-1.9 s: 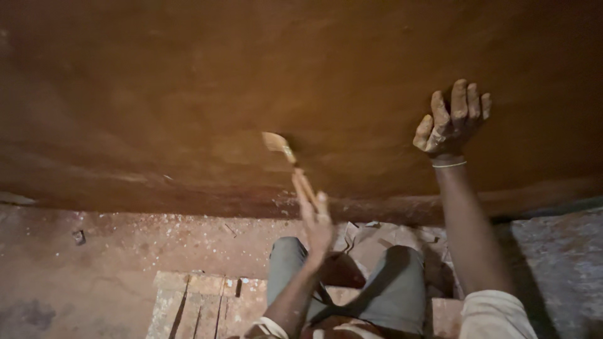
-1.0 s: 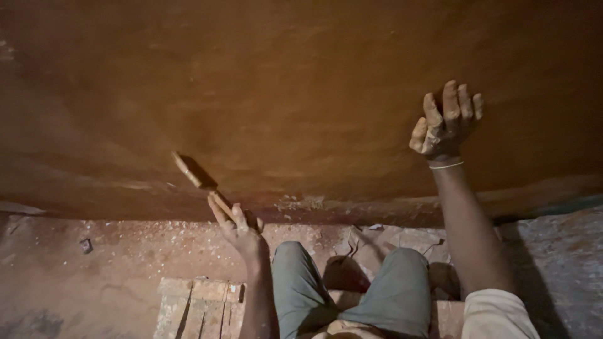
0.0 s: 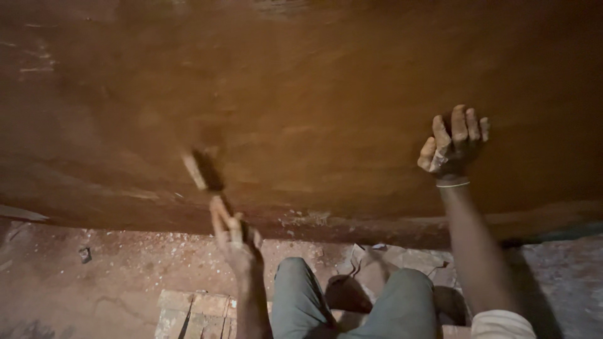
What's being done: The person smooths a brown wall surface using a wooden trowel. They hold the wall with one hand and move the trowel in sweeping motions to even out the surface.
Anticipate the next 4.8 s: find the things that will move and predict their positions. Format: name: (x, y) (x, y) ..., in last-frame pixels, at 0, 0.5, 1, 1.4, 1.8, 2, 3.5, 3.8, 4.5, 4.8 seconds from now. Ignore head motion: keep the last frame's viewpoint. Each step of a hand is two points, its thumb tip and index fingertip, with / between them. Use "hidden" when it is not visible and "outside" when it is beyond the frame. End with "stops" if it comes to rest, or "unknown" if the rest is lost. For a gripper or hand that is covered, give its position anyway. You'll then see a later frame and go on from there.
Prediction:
wide paintbrush with wooden handle: (201, 182) (364, 171) (377, 132) (348, 215) (376, 131) (388, 142) (349, 172) (321, 140) (309, 143) (303, 173)
left hand: (238, 215)/(219, 196) (352, 225)/(344, 194) (364, 183)/(361, 157) (347, 248)/(335, 226) (360, 187)/(360, 161) (375, 189)/(383, 163) (332, 211)/(328, 186) (315, 180)/(310, 158) (297, 189)/(295, 167) (298, 198)/(294, 183)

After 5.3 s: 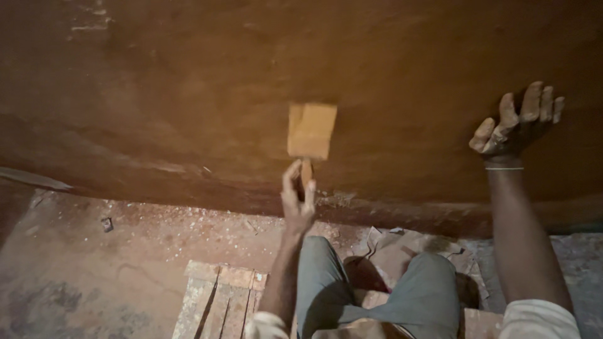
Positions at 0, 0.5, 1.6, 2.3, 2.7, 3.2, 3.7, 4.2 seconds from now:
wide paintbrush with wooden handle: (309, 147) (317, 175) (284, 201) (349, 175) (308, 176) (321, 174) (361, 184) (338, 168)
left hand: (312, 181)/(300, 162) (323, 193)/(318, 184) (284, 210)/(293, 215) (356, 214)/(343, 193) (306, 210)/(297, 198) (339, 209)/(327, 189) (355, 213)/(349, 199) (358, 212)/(345, 190)
right hand: (490, 118)/(506, 92) (490, 117)/(507, 93) (488, 117)/(505, 93) (488, 120)/(505, 97) (487, 123)/(502, 99) (482, 120)/(493, 96) stops

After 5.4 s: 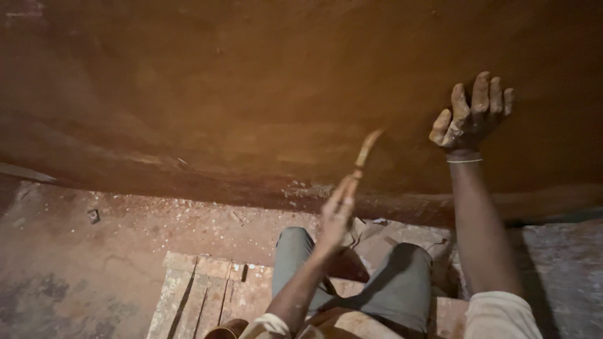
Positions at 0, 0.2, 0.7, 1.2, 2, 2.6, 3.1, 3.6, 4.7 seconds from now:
wide paintbrush with wooden handle: (362, 159) (262, 157) (385, 163) (175, 162) (201, 136) (402, 129) (375, 179) (408, 111) (352, 116)
left hand: (350, 196)/(347, 178) (273, 193)/(263, 176) (359, 205)/(357, 182) (210, 184)/(195, 169) (230, 175)/(218, 156) (370, 193)/(373, 158) (367, 206)/(370, 190) (380, 189)/(392, 162) (336, 176)/(340, 145)

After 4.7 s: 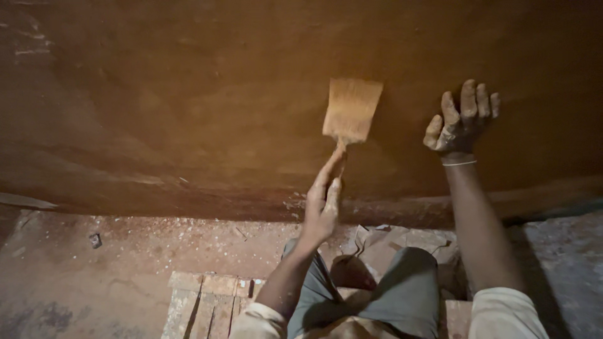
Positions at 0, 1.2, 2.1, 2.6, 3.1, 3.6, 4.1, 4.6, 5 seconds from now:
wide paintbrush with wooden handle: (348, 127) (315, 192) (286, 179) (259, 151) (260, 183) (218, 144) (244, 201) (272, 176) (410, 186)
left hand: (336, 186)/(338, 156) (314, 223)/(311, 203) (286, 214)/(283, 193) (256, 200)/(254, 173) (258, 215)/(258, 199) (217, 194)/(215, 171) (244, 218)/(241, 206) (295, 206)/(281, 193) (388, 221)/(384, 205)
right hand: (439, 117)/(446, 94) (443, 115)/(451, 93) (445, 115)/(457, 92) (450, 116)/(462, 93) (452, 115)/(467, 94) (453, 116)/(466, 92) (453, 117)/(465, 94) (444, 115)/(454, 93) (437, 117)/(445, 96)

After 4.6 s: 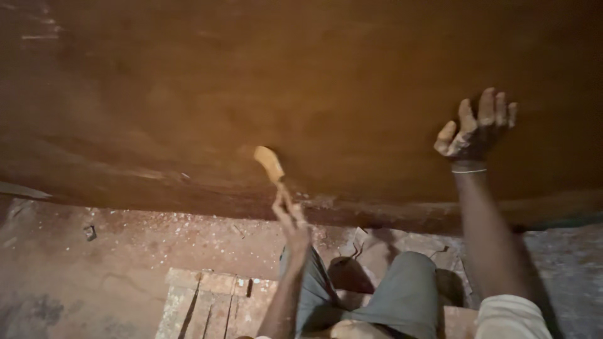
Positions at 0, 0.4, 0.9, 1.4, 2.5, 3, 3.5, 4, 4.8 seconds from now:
wide paintbrush with wooden handle: (276, 174) (415, 191) (227, 179) (386, 165) (285, 143) (383, 131) (384, 174) (362, 183) (335, 167)
left hand: (298, 206)/(284, 192) (392, 225)/(388, 209) (265, 201)/(244, 187) (376, 212)/(377, 187) (300, 189)/(287, 162) (360, 183)/(365, 156) (375, 209)/(377, 187) (356, 216)/(355, 199) (332, 202)/(331, 186)
right hand: (453, 121)/(465, 100) (447, 123)/(456, 103) (444, 122)/(454, 102) (447, 121)/(456, 102) (445, 123)/(453, 103) (444, 123)/(452, 103) (444, 123)/(452, 103) (444, 121)/(453, 102) (448, 120)/(457, 101)

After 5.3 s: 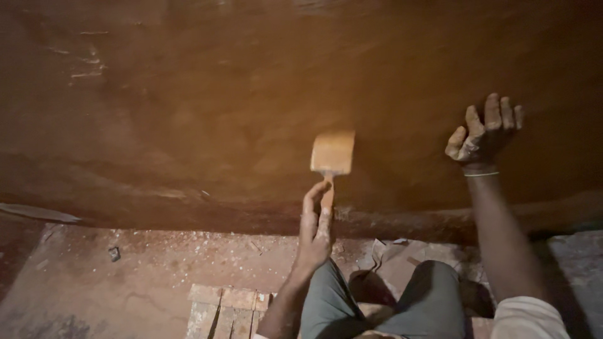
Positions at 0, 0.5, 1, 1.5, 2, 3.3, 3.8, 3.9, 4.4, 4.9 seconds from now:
wide paintbrush with wooden handle: (331, 165) (324, 211) (316, 153) (310, 206) (262, 156) (332, 184) (488, 196) (506, 196) (375, 198) (446, 197)
left hand: (325, 209)/(324, 187) (323, 231)/(324, 218) (305, 204)/(303, 183) (307, 229)/(307, 218) (260, 202)/(257, 184) (327, 219)/(320, 203) (316, 203)/(311, 188) (316, 200)/(307, 181) (333, 201)/(316, 177) (337, 192)/(320, 168)
right hand: (463, 127)/(470, 108) (465, 125)/(475, 104) (392, 152)/(399, 130) (389, 151)/(397, 130) (389, 149)/(397, 128) (339, 210)/(335, 208) (481, 215)/(456, 210) (488, 214)/(467, 206) (389, 224)/(384, 209) (440, 218)/(436, 210)

